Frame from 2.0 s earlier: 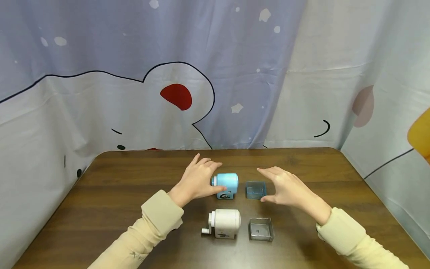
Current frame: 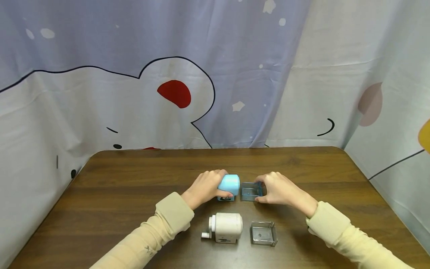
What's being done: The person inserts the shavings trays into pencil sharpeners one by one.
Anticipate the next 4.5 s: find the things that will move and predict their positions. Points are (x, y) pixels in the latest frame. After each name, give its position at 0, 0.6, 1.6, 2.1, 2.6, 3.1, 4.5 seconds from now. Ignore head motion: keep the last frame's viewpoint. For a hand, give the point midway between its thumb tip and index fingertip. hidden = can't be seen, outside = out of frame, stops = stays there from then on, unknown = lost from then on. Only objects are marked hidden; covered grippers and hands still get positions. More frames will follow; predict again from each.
translucent blue shavings tray: (252, 191) (245, 191) (240, 191) (239, 192) (238, 193) (237, 195) hidden
right hand: (252, 190) (243, 190) (237, 192) (237, 190) (236, 192) (234, 192) (235, 187)

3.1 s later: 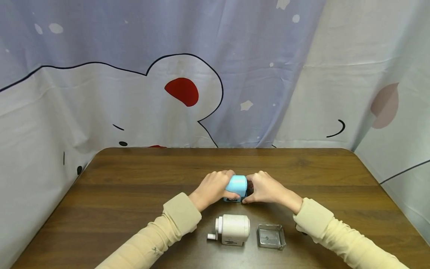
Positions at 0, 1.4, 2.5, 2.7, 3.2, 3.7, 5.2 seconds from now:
translucent grey shavings tray: (271, 237) (271, 237) (271, 237) (271, 237) (271, 237) (271, 237) (262, 235)
left hand: (234, 186) (236, 182) (235, 188) (235, 199) (238, 217) (240, 221) (239, 225)
right hand: (240, 193) (242, 188) (257, 183) (260, 190) (263, 206) (264, 223) (261, 234)

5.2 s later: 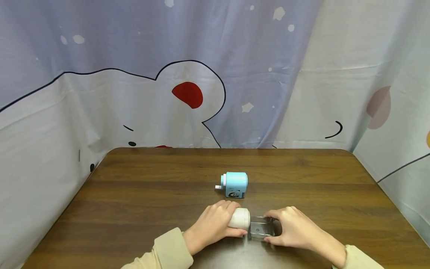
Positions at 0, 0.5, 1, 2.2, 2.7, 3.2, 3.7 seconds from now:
translucent grey shavings tray: (261, 228) (259, 227) (256, 227) (251, 228) (252, 228) (251, 228) (248, 232)
right hand: (260, 226) (258, 226) (252, 225) (246, 228) stops

